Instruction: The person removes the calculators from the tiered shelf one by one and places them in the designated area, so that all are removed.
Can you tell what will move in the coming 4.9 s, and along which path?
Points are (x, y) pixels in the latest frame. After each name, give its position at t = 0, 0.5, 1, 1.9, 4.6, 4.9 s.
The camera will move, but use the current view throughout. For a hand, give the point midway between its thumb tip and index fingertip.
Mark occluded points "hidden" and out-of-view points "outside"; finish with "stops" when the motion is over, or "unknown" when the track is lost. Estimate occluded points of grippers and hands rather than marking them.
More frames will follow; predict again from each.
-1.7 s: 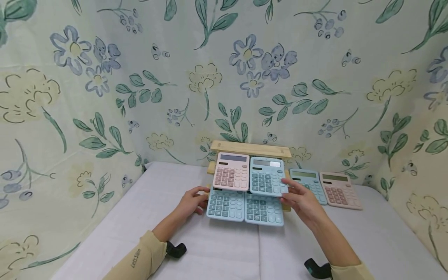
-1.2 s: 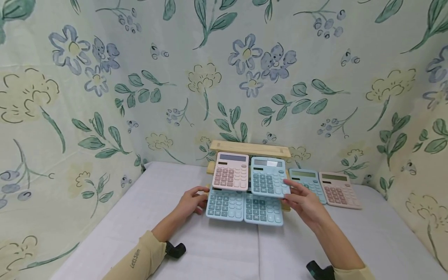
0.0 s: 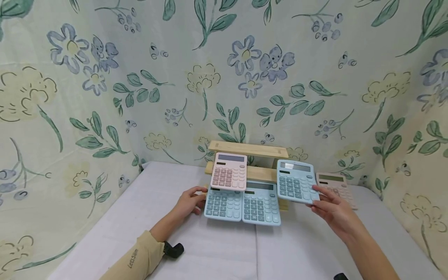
light blue calculator: (297, 182) (310, 187) (324, 193) (341, 205) hidden (353, 217)
right hand: (315, 192) (328, 197) (345, 206) (366, 219) unknown

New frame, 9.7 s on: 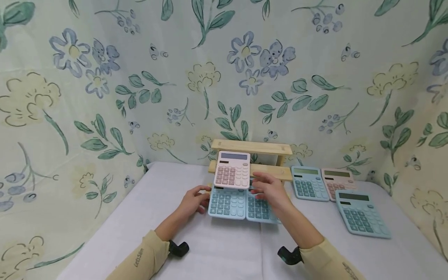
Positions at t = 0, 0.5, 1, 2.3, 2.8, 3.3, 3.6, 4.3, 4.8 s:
pink calculator: (232, 170) (233, 170) (232, 170) (234, 173) (238, 174) (246, 175) (253, 176) (270, 179) (282, 182)
right hand: (258, 178) (251, 180) (248, 179) (250, 182) (254, 184) (263, 185) (270, 186) (289, 188) (301, 193)

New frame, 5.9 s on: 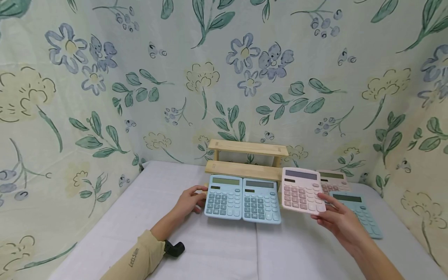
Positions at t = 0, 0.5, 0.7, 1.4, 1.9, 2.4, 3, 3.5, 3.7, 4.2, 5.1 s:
pink calculator: (302, 191) (313, 197) (315, 199) (318, 207) (318, 211) stops
right hand: (323, 203) (334, 209) (336, 212) (338, 216) (337, 220) (340, 221) (343, 223) (346, 228) (346, 229) (350, 231) (377, 228)

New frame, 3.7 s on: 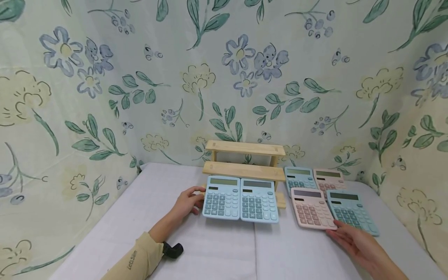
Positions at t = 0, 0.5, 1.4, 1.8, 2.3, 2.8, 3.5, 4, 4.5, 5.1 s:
right hand: (343, 227) (347, 229) (374, 225) (384, 227) (387, 229) (382, 226) (379, 226) (381, 223) (378, 218) (354, 207)

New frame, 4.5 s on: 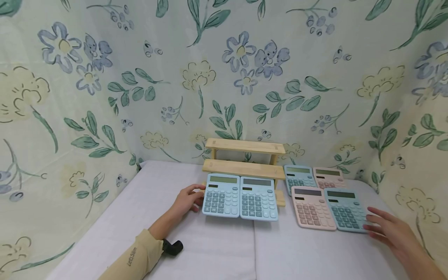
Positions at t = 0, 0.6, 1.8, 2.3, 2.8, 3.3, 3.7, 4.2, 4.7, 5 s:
light blue calculator: (259, 198) (259, 198) (259, 198) (259, 198) (259, 198) (258, 198) (259, 199) (259, 200) (261, 203) (266, 206)
right hand: (376, 216) (353, 206) (305, 207) (293, 207) (283, 208) (277, 209) (277, 209) (278, 211) (281, 214) (287, 217)

